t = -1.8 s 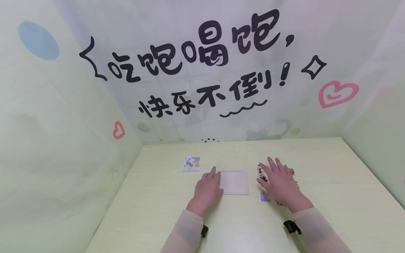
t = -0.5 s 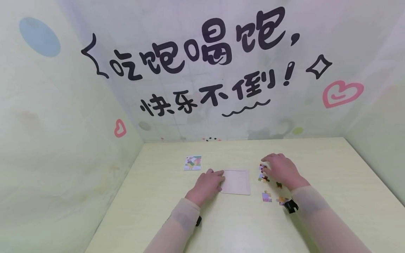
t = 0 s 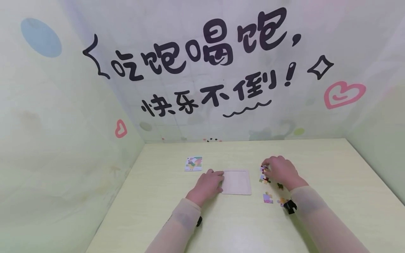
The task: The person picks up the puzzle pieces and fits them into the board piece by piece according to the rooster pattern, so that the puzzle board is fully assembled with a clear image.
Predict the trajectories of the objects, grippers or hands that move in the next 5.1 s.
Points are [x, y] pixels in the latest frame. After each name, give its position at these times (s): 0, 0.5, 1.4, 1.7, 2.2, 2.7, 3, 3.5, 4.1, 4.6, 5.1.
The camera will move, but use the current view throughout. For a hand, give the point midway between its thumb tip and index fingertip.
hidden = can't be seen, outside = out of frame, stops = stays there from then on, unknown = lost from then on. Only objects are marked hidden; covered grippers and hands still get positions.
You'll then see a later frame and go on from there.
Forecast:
puzzle piece with pink and yellow spots: [265, 168] [265, 168] [263, 170] [261, 170] [257, 171] [253, 173] [250, 173] [243, 176] [236, 179] [233, 180] [231, 179]
right hand: [265, 171] [265, 171] [264, 172] [262, 173] [258, 174] [254, 174] [251, 175] [245, 177] [238, 180] [235, 181] [233, 180]

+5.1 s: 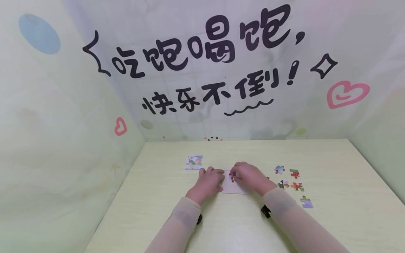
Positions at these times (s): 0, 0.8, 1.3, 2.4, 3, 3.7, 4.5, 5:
right hand: [234, 178] [231, 174] [231, 174] [235, 175] [244, 174] [251, 175] [257, 173] [263, 172]

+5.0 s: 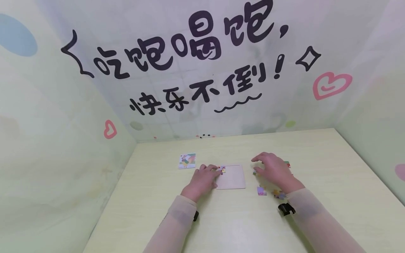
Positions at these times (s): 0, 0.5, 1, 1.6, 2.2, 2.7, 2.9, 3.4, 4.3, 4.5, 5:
right hand: [255, 166] [260, 166] [265, 166] [273, 165] stops

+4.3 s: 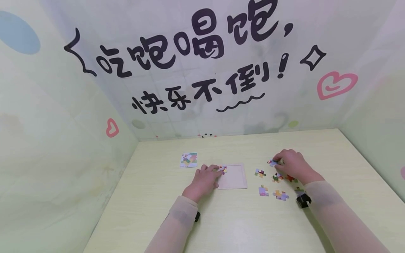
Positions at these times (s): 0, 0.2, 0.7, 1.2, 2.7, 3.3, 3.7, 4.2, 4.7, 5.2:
light blue puzzle piece: [272, 162] [272, 162] [271, 162] [272, 162] [258, 165] [250, 166] [241, 168] [236, 168] [233, 168] [231, 168]
right hand: [276, 165] [276, 164] [275, 164] [275, 165] [261, 167] [252, 168] [244, 170] [239, 170] [236, 170] [234, 169]

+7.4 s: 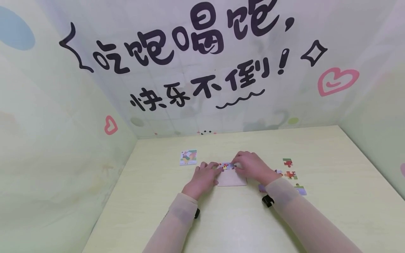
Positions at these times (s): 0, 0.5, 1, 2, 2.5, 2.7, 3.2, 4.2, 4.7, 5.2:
right hand: [235, 168] [241, 168] [249, 168] [258, 166] [266, 166] [269, 166] [275, 165] [287, 165] stops

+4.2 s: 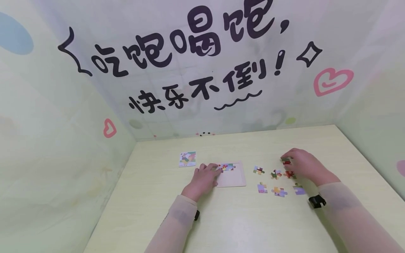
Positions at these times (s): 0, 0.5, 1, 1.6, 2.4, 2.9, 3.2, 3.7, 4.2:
red and green corner puzzle piece: [286, 161] [287, 161] [286, 161] [282, 161] [271, 162] [264, 162] [260, 163] [252, 165] [247, 166]
right hand: [285, 164] [288, 164] [287, 164] [283, 165] [272, 165] [266, 167] [261, 167] [253, 168] [247, 169]

